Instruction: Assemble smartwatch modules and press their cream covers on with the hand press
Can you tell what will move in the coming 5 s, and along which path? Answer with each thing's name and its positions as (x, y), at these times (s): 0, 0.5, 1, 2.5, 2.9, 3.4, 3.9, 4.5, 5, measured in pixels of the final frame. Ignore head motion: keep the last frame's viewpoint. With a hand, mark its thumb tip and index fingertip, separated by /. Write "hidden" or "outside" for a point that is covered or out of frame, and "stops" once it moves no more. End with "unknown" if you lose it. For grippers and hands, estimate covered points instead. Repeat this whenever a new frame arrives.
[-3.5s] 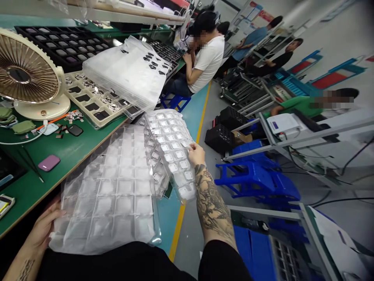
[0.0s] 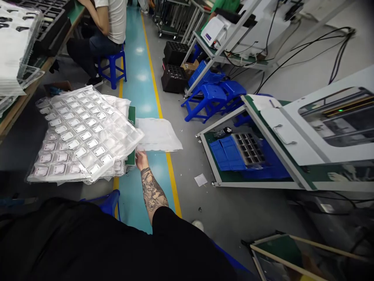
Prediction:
clear plastic tray of cream covers: (91, 129) (91, 129) (92, 131) (106, 133) (79, 142) (72, 134) stops
right hand: (138, 147)/(138, 147) (133, 154)/(133, 154) (135, 123)/(138, 121) (120, 112)/(122, 108) (108, 110)/(110, 107) (38, 162)/(32, 165) (41, 160)/(41, 159) outside outside

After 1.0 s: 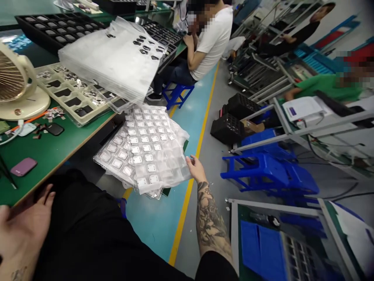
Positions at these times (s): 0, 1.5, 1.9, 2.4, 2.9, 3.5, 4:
clear plastic tray of cream covers: (155, 147) (157, 150) (143, 151) (142, 142) stops
cream watch cover: hidden hidden hidden hidden hidden (23, 153) outside
right hand: (187, 158)/(190, 157) (178, 139)/(181, 137) (171, 134)/(174, 131) (107, 149)/(101, 148) (107, 147)/(107, 145) (35, 158)/(16, 151) outside

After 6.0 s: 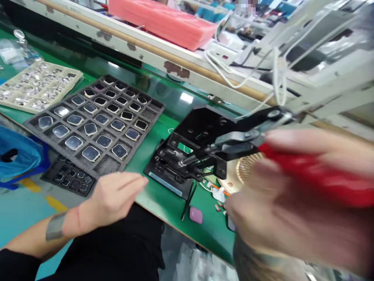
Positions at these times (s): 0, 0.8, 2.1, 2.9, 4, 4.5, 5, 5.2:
smartwatch module with yellow battery: (120, 151) (156, 195) (170, 188) (168, 188) (166, 198) (165, 199) (167, 200) (168, 200)
black tweezers: (188, 203) (188, 203) (204, 224) (208, 219) (192, 213) stops
tiny watch button part: hidden hidden hidden hidden hidden hidden (320, 243) (291, 238)
left hand: (137, 186)/(149, 180) (156, 197)/(163, 181) (175, 193)/(176, 183) (174, 192)/(175, 180) (169, 203)/(169, 197) (167, 204)/(165, 196) unknown

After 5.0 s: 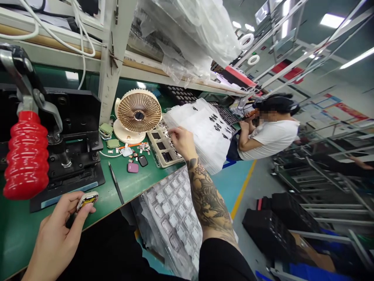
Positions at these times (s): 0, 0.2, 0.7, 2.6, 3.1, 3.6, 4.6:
tiny watch button part: (170, 133) (161, 142) (99, 191) hidden hidden hidden hidden
right hand: (172, 133)/(167, 134) (163, 143)/(160, 141) (103, 186)/(99, 190) (183, 146)/(178, 143) (195, 146)/(195, 139) (160, 183)/(162, 178) (99, 198)/(90, 190)

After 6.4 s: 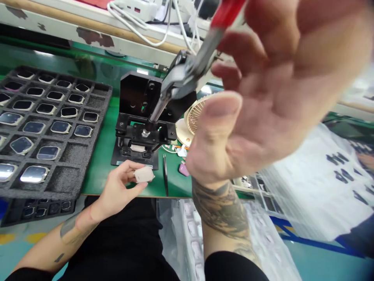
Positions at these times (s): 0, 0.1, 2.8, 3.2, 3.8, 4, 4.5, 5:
smartwatch module with yellow battery: (84, 131) (84, 131) (85, 133) (117, 184) (136, 170) stops
black tweezers: (165, 174) (165, 174) (165, 174) (163, 166) (164, 182) (167, 184) stops
left hand: (148, 183)/(145, 171) (143, 183)/(142, 171) (82, 133)/(80, 132) (115, 184)/(116, 160) (140, 172)/(140, 163) (140, 172)/(140, 162) (140, 175)/(140, 165) (139, 177)/(141, 164)

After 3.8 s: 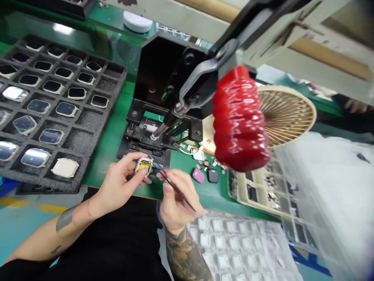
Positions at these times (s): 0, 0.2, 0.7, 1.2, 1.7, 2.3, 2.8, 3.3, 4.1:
black tweezers: (175, 187) (179, 190) (181, 191) (182, 191) (182, 192) (175, 198) (182, 195) (179, 190) (178, 182)
left hand: (148, 170)/(149, 159) (148, 170)/(149, 159) (147, 173)/(148, 162) (146, 174)/(150, 161) (146, 175)/(150, 160) (147, 175)/(148, 162) (147, 173)/(146, 163) (147, 174)/(147, 163) (138, 163)/(141, 154)
right hand: (164, 181)/(166, 173) (162, 179)/(162, 175) (165, 180)/(164, 178) (166, 179)/(164, 178) (166, 181)/(164, 179) (159, 182)/(158, 180) (165, 182)/(164, 180) (162, 180)/(161, 179) (169, 181)/(166, 178)

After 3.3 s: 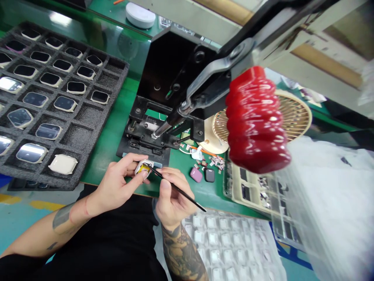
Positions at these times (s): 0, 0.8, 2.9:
black tweezers: (178, 189) (176, 180) (170, 173)
left hand: (147, 172)/(147, 162) (139, 161)/(142, 152) unknown
right hand: (163, 179)/(162, 177) (170, 180)/(167, 177) (275, 180)/(267, 171)

